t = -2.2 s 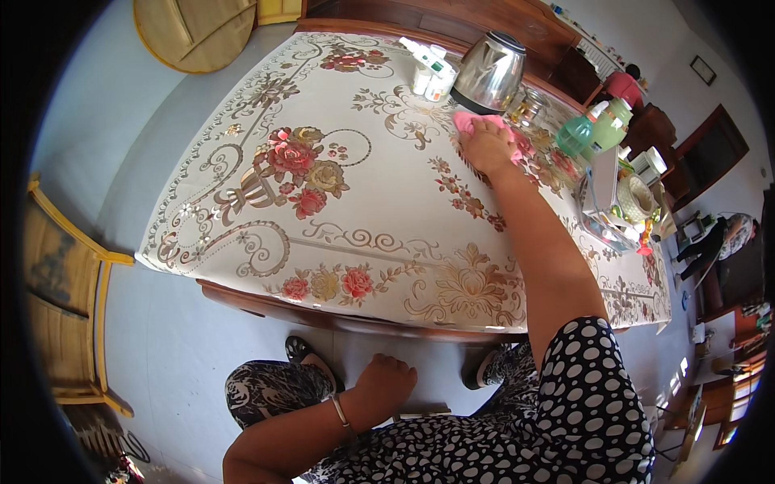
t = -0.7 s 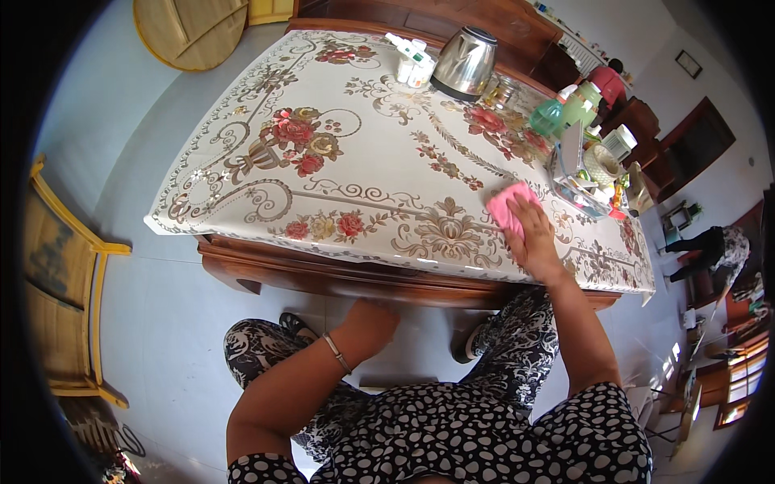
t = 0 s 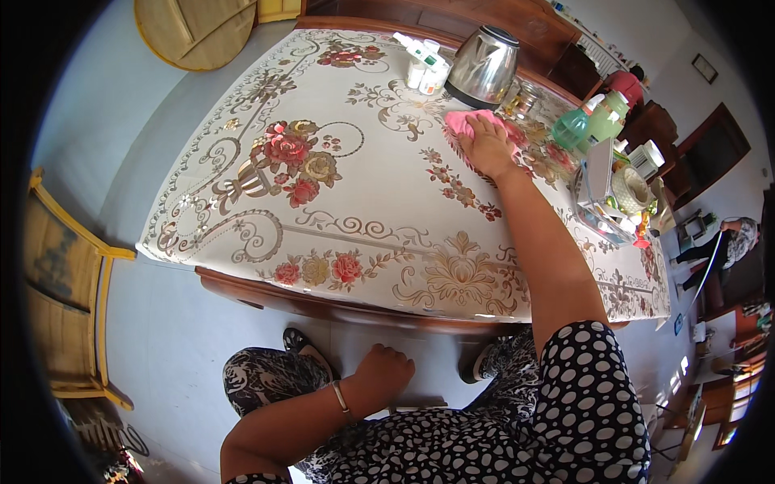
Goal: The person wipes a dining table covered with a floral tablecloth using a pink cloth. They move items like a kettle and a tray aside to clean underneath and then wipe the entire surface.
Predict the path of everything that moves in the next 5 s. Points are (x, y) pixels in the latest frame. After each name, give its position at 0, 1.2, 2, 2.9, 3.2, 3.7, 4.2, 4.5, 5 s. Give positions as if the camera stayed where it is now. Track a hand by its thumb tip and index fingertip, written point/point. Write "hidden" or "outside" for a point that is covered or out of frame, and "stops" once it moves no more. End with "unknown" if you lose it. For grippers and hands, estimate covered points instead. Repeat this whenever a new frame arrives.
pink cloth: (477, 129) (475, 214) (394, 129) (619, 281) (579, 258) (446, 198) (209, 199) (176, 205) (274, 237)
left hand: (397, 384)/(400, 370) (400, 383)/(402, 369) (396, 373)/(395, 363) (395, 374)/(397, 356) (399, 382)/(403, 365) (401, 385)/(406, 368) (409, 372)/(412, 364) (421, 357)/(426, 340) (396, 357)/(408, 328)
right hand: (460, 137)/(469, 119) (475, 245)/(470, 209) (397, 156)/(389, 130) (605, 290)/(613, 271) (572, 276)/(579, 251) (449, 233)/(438, 195) (206, 240)/(189, 211) (169, 249)/(158, 226) (267, 282)/(249, 254)

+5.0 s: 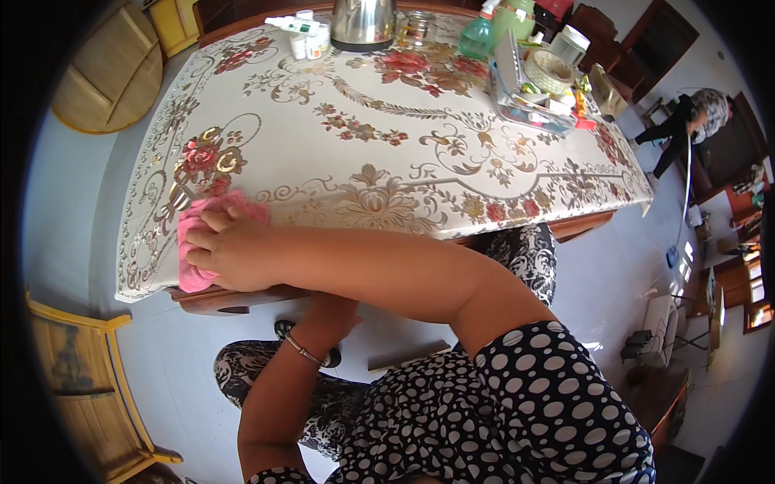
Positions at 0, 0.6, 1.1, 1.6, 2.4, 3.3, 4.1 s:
pink cloth: (212, 236) (482, 186) (567, 162) (504, 145) (319, 131) (135, 201) (456, 120)
left hand: (366, 311)/(367, 279) (359, 326)/(358, 304) (358, 330)/(359, 309) (369, 332)/(364, 314) (377, 327)/(374, 320) (388, 316)/(390, 298) (381, 296)/(376, 297)
right hand: (218, 277)/(196, 259) (485, 224)/(475, 187) (559, 176)/(566, 158) (485, 158)/(493, 135) (312, 163)/(306, 133) (141, 218)/(129, 201) (460, 144)/(454, 118)

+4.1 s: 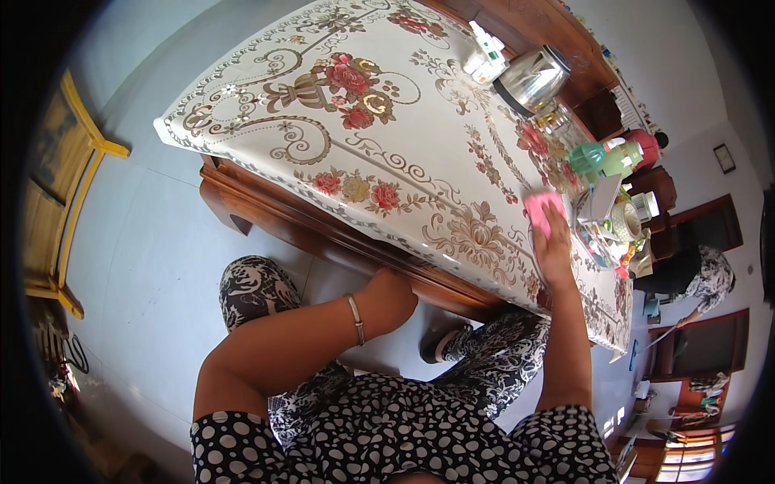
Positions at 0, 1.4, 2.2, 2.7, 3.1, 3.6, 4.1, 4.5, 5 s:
pink cloth: (545, 211) (312, 24) (445, 72) (526, 130) (477, 91) (284, 45) (405, 85) (547, 209) (548, 231)
left hand: (402, 305)/(395, 304) (387, 328)/(391, 309) (389, 320)/(397, 302) (389, 320)/(392, 312) (385, 337)/(389, 328) (383, 332)/(383, 325) (381, 321)/(383, 307) (382, 318)/(385, 302) (387, 331)/(391, 319)
right hand: (536, 229)/(544, 207) (295, 34)/(302, 19) (436, 83)/(444, 68) (512, 132)/(523, 123) (457, 93)/(473, 85) (258, 66)/(269, 43) (393, 108)/(397, 82) (539, 227)/(549, 206) (539, 246)/(549, 224)

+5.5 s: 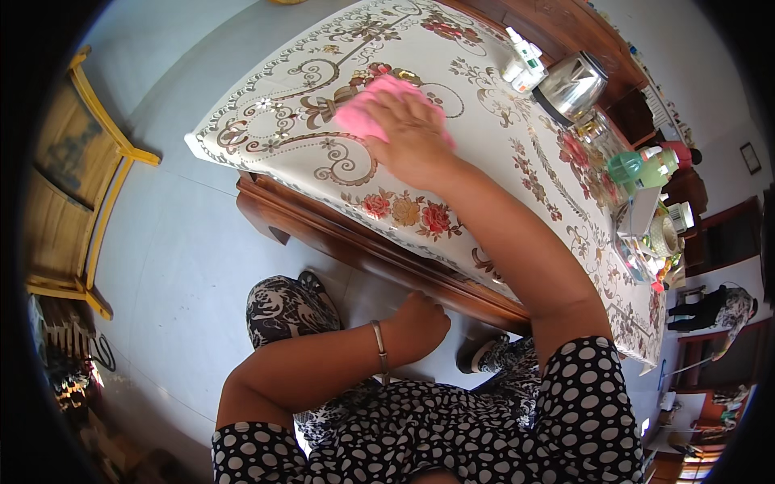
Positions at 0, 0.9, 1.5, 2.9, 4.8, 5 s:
pink cloth: (387, 111) (525, 146) (606, 278) (385, 91) (567, 277) (568, 271)
wooden folding stool with black woven seat: (419, 378) (419, 378) hidden hidden (433, 434) (397, 427)
left hand: (430, 331)/(431, 326) (426, 314)/(425, 300) (427, 342)/(432, 328) (433, 308)/(435, 298) (402, 440)/(405, 428) (411, 448)/(405, 446)
right hand: (368, 142)/(368, 106) (512, 167)/(518, 142) (594, 292)/(606, 271) (374, 118)/(372, 87) (564, 294)/(568, 272) (565, 298)/(570, 271)

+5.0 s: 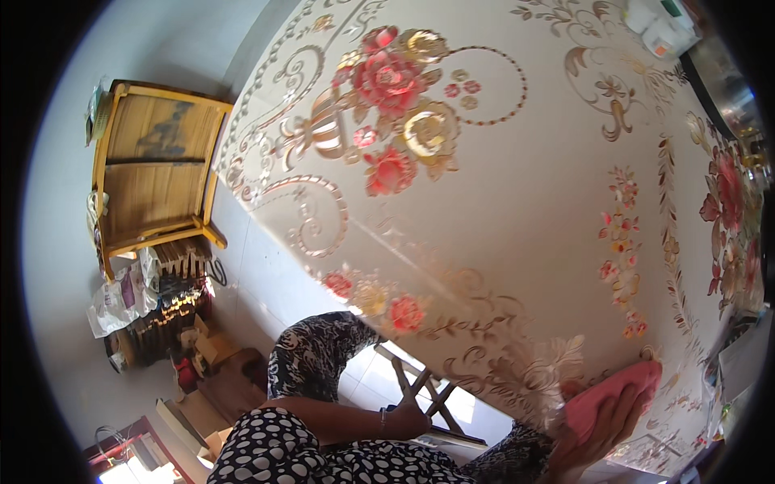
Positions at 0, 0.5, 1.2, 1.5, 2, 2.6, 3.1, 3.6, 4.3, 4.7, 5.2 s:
pink cloth: (612, 397) (583, 400) (232, 135) (301, 108) (286, 110) (319, 101) (346, 40) (354, 70) (362, 43) outside outside
wooden folding stool with black woven seat: (424, 402) (428, 378) (356, 349) (256, 315) (192, 292) (152, 159) (193, 69) (212, 34) outside outside outside
left hand: (419, 427)/(417, 422) (439, 429)/(438, 426) (374, 404)/(377, 399) (264, 370)/(265, 371) (190, 319)/(189, 309) (129, 188)/(132, 173) (166, 88)/(176, 73) (196, 48)/(202, 39) outside outside outside
right hand: (575, 429)/(616, 396) (578, 394)/(628, 361) (384, 153)/(365, 82) (424, 155)/(431, 79) (379, 172)/(421, 102) (330, 187)/(378, 125) (352, 117)/(405, 77) (327, 118)/(379, 90) (334, 52)/(379, 33) outside outside

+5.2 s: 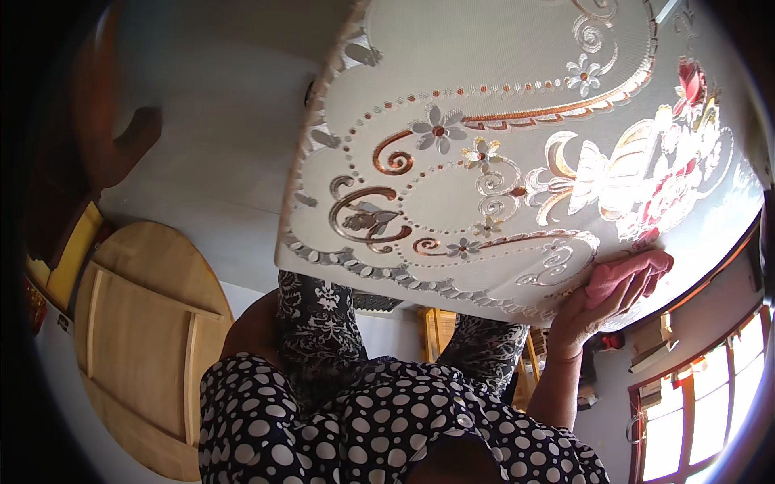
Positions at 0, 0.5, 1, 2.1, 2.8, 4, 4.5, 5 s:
pink cloth: (627, 276) (620, 288) (598, 281) (506, 429) (460, 436) (500, 432) (680, 275) (696, 284)
left hand: (292, 278)/(289, 269) (278, 220)/(277, 211) (268, 158)/(268, 148) (213, 269)/(188, 263) (435, 399)/(448, 424) (408, 281)/(406, 318) (387, 146)/(375, 99) (359, 148)/(361, 95)
right hand: (595, 276)/(639, 263) (585, 285)/(629, 279) (570, 282)/(608, 283) (473, 322)/(530, 347) (358, 364)/(351, 333) (535, 325)/(580, 347) (664, 156)/(702, 136) (694, 208)/(716, 197)

